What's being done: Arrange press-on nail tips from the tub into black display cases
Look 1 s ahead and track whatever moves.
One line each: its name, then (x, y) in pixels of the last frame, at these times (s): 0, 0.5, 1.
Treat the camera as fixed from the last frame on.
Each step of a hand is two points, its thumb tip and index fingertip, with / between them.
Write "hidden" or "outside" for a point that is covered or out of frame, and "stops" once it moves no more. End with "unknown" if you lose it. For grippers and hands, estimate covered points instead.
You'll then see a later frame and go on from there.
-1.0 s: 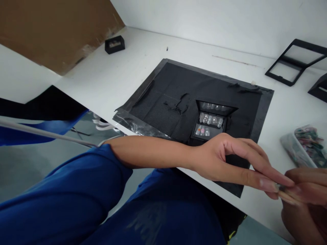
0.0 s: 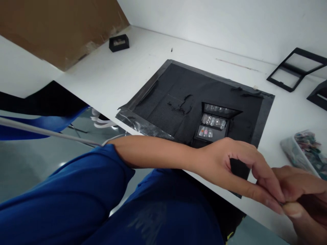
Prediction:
left hand: (268, 217)/(274, 208) (263, 223)/(265, 198) (265, 192)/(246, 182)

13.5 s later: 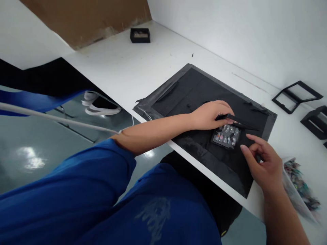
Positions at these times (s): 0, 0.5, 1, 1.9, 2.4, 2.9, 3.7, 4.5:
black display case with nail tips: (228, 133) (234, 141) (231, 140) (238, 131) (236, 126) (221, 89) (138, 76) (129, 54)
left hand: (233, 123)/(235, 121) (228, 136)/(236, 139) (228, 151)/(237, 136) (227, 144)/(251, 119) (226, 138)/(250, 106) (218, 110)/(231, 68) (150, 88)/(132, 57) (142, 64)/(137, 58)
right hand: (244, 147)/(246, 136) (253, 152)/(257, 141) (238, 153)/(238, 151) (237, 156)/(242, 163) (233, 157)/(241, 166) (232, 156)/(234, 158) (238, 154)/(239, 152) (240, 154)/(242, 152)

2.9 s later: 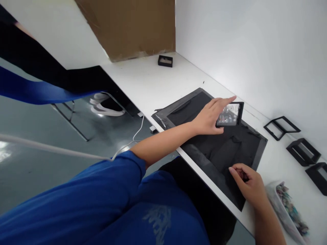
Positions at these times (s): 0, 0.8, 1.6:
black display case with nail tips: (229, 114) (164, 93) (157, 75)
left hand: (222, 128)/(235, 101) (168, 102)/(161, 79) (163, 83)/(160, 78)
right hand: (230, 170)/(232, 172) (235, 168)/(236, 168) (236, 170)/(238, 169)

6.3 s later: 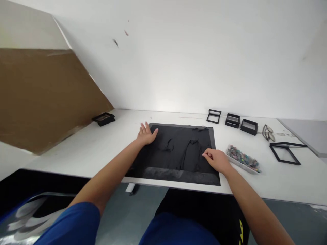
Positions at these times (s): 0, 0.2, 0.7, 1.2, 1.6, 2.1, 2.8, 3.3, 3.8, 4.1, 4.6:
empty black hinged display case: (214, 116) (214, 116) (214, 116) (215, 114) (200, 139) (201, 147) (203, 143) (196, 137) (193, 136) (193, 136) (193, 141)
left hand: (156, 129)/(151, 126) (180, 121)/(176, 114) (211, 114)/(210, 109) (209, 111)/(208, 110) (191, 131)/(191, 131) (192, 142)/(192, 140) (197, 142)/(196, 138) (193, 136)/(192, 132) (191, 135)/(190, 130) (191, 136)/(191, 130) (193, 140)/(193, 135)
right hand: (202, 156)/(204, 153) (202, 156)/(205, 154) (204, 157)/(204, 160) (203, 157)/(203, 160) (204, 152)/(203, 158) (203, 154)/(205, 158) (204, 154)/(206, 156) (204, 154)/(207, 157) (204, 154)/(206, 154) (204, 154)/(206, 155) (203, 155)/(204, 150)

